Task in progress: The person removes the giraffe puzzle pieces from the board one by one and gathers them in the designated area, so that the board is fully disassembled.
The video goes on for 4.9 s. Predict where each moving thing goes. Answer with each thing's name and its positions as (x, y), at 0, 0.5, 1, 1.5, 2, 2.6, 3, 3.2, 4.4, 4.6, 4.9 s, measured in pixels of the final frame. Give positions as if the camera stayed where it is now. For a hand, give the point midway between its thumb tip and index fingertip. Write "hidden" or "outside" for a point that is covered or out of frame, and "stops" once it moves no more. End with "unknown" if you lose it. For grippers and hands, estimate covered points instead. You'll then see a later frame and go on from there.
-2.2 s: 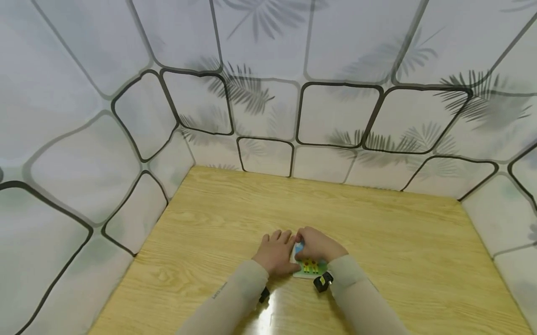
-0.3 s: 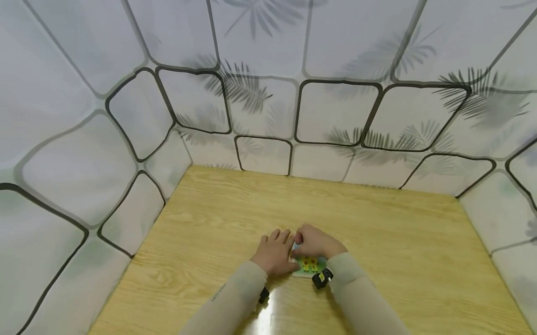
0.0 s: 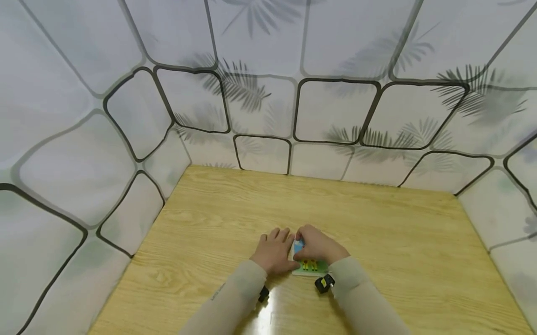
right hand: (295, 250) (296, 253) (294, 250) (295, 250) (293, 249) (293, 248) (292, 246) (291, 246) (300, 240) stops

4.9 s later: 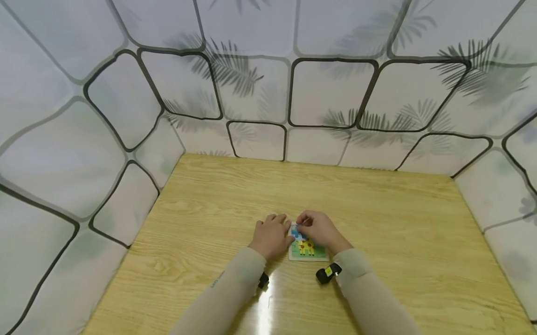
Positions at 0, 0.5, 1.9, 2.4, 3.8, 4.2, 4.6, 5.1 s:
blue puzzle piece with white cloud: (295, 229) (296, 229) (344, 229) (345, 233) hidden hidden hidden hidden
right hand: (297, 226) (300, 228) (348, 224) (347, 229) (303, 234) (303, 235) (303, 232) (308, 228)

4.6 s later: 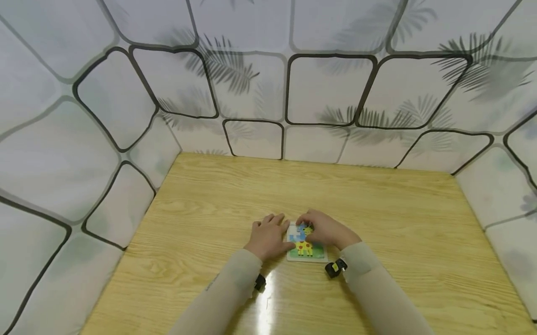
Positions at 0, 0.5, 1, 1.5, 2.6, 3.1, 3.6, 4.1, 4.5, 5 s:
puzzle piece with giraffe head: (306, 230) (306, 229) (305, 230) (305, 227) (340, 220) (364, 231) (367, 236) stops
right hand: (301, 232) (306, 228) (307, 228) (308, 225) (344, 216) (366, 225) (368, 232) (355, 227) (324, 229) (309, 233)

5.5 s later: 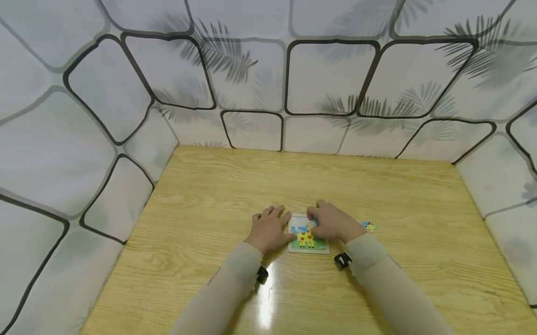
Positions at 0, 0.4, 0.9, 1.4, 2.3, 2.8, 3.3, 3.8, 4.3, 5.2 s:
blue puzzle piece with red sun: hidden hidden (317, 220) (320, 220) (359, 212) (385, 220) (393, 229) stops
right hand: (312, 225) (312, 225) (311, 221) (312, 220) (357, 206) (387, 214) (393, 223) (390, 222) (331, 222) (296, 233)

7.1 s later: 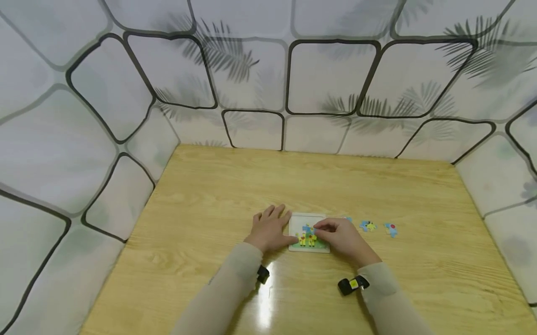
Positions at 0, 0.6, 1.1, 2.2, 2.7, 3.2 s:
blue-green puzzle piece with giraffe rump: (309, 232) (343, 244) (347, 246) hidden hidden hidden
right hand: (313, 230) (345, 239) (348, 242) (306, 231) stops

